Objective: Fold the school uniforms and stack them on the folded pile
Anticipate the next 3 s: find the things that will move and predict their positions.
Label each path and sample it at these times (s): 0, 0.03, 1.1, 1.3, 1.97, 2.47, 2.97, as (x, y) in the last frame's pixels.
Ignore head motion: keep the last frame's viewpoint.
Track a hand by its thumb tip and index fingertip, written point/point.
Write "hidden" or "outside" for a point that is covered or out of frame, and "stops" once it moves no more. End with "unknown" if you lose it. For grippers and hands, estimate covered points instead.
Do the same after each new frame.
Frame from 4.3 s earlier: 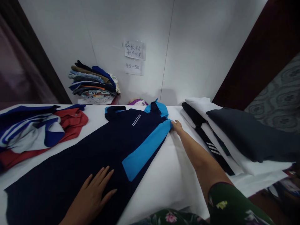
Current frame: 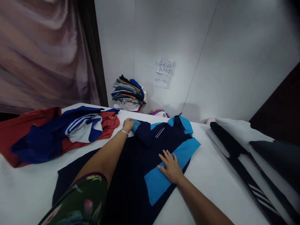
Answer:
navy and light blue hooded uniform jacket: (136, 166) (136, 166) (131, 186) (131, 180) (136, 182) (138, 188) (138, 190)
left hand: (137, 118)/(135, 116) (138, 116)/(136, 114) (149, 162)/(158, 164) (122, 149)/(126, 142) (116, 177)/(120, 172) (126, 208)/(128, 205) (136, 155)/(141, 165)
right hand: (157, 166)/(159, 154) (157, 166)/(159, 154) (161, 149)/(166, 153) (171, 125)/(173, 127) (205, 105)/(206, 106) (217, 122)/(217, 123) (151, 203)/(147, 198)

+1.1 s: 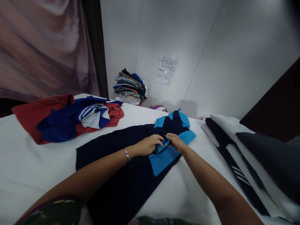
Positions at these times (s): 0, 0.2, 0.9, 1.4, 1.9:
navy and light blue hooded uniform jacket: (138, 161) (138, 157) (142, 158) (145, 162) (146, 161)
left hand: (153, 144)/(160, 146) (129, 134)/(132, 129) (127, 154)/(129, 151) (137, 174)/(137, 173) (143, 138)/(146, 147)
right hand: (163, 134)/(167, 138) (172, 115)/(174, 117) (202, 101)/(202, 101) (211, 115)/(211, 116) (157, 167)/(154, 166)

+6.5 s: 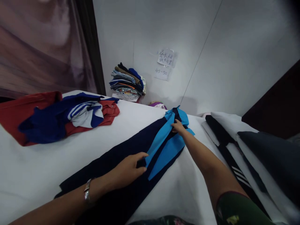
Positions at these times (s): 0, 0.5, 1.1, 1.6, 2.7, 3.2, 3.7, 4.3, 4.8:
navy and light blue hooded uniform jacket: (136, 153) (138, 164) (138, 162) (137, 162) (127, 152) (126, 151) (124, 151) (132, 149) (133, 155)
left hand: (147, 169)/(150, 159) (130, 160)/(132, 152) (114, 158)/(114, 156) (112, 159)/(111, 157) (118, 149)/(117, 139) (117, 153)/(119, 145) (112, 141)/(106, 139) (112, 127)/(113, 124) (137, 145)/(139, 137)

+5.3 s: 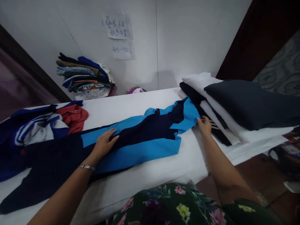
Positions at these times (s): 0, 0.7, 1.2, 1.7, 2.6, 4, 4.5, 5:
navy and light blue hooded uniform jacket: (115, 145) (112, 142) (109, 145) (107, 147) (133, 137) (106, 147) stops
left hand: (119, 137)/(118, 131) (124, 151)/(123, 145) (133, 142)/(134, 140) (131, 139)/(133, 140) (79, 158)/(78, 155) (114, 142)/(110, 134) (109, 142)/(110, 138) (94, 136)/(92, 132)
right hand: (197, 118)/(199, 116) (171, 144)/(170, 141) (169, 135)/(167, 135) (167, 135)/(167, 133) (152, 156)/(147, 145) (150, 127)/(147, 117) (157, 116)/(154, 117) (155, 116)/(154, 116)

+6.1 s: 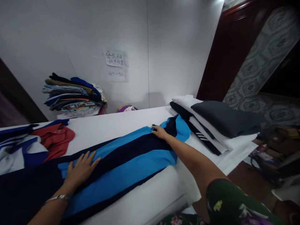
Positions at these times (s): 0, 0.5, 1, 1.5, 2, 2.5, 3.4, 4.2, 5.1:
navy and light blue hooded uniform jacket: (108, 166) (113, 163) (109, 165) (108, 165) (82, 187) (77, 185) (76, 184) (84, 181) (84, 180)
left hand: (91, 164)/(100, 159) (90, 167)/(99, 159) (91, 165)/(99, 159) (93, 164)/(100, 157) (97, 161)/(98, 155) (123, 145)/(120, 145) (121, 143)/(116, 141) (110, 149)/(105, 146) (123, 175)/(130, 170)
right hand: (153, 131)/(152, 127) (186, 128)/(190, 125) (182, 125)/(182, 129) (178, 116)/(175, 113) (126, 182)/(119, 164) (127, 183)/(120, 169) (124, 169)/(119, 161) (172, 154)/(172, 142) (165, 157)/(164, 148)

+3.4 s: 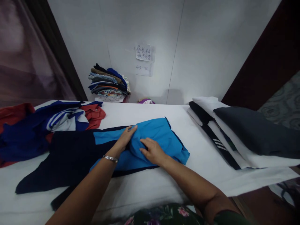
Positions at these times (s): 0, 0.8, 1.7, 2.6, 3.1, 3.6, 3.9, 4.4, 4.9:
navy and light blue hooded uniform jacket: (105, 150) (110, 150) (110, 149) (109, 151) (107, 152) (107, 152) (107, 153) (113, 154) (120, 154)
left hand: (139, 129)/(135, 127) (130, 132)/(126, 128) (137, 156)/(143, 154) (133, 162)/(139, 155) (132, 163)/(139, 156) (133, 164)/(140, 156) (133, 164)/(139, 155) (135, 162)/(138, 154) (104, 151)/(106, 149)
right hand: (139, 151)/(136, 143) (183, 151)/(184, 141) (175, 152)/(175, 143) (177, 145)/(175, 133) (160, 122)/(162, 116) (161, 125)/(163, 119) (153, 137)/(152, 128) (149, 140)/(149, 132) (134, 152)/(133, 141)

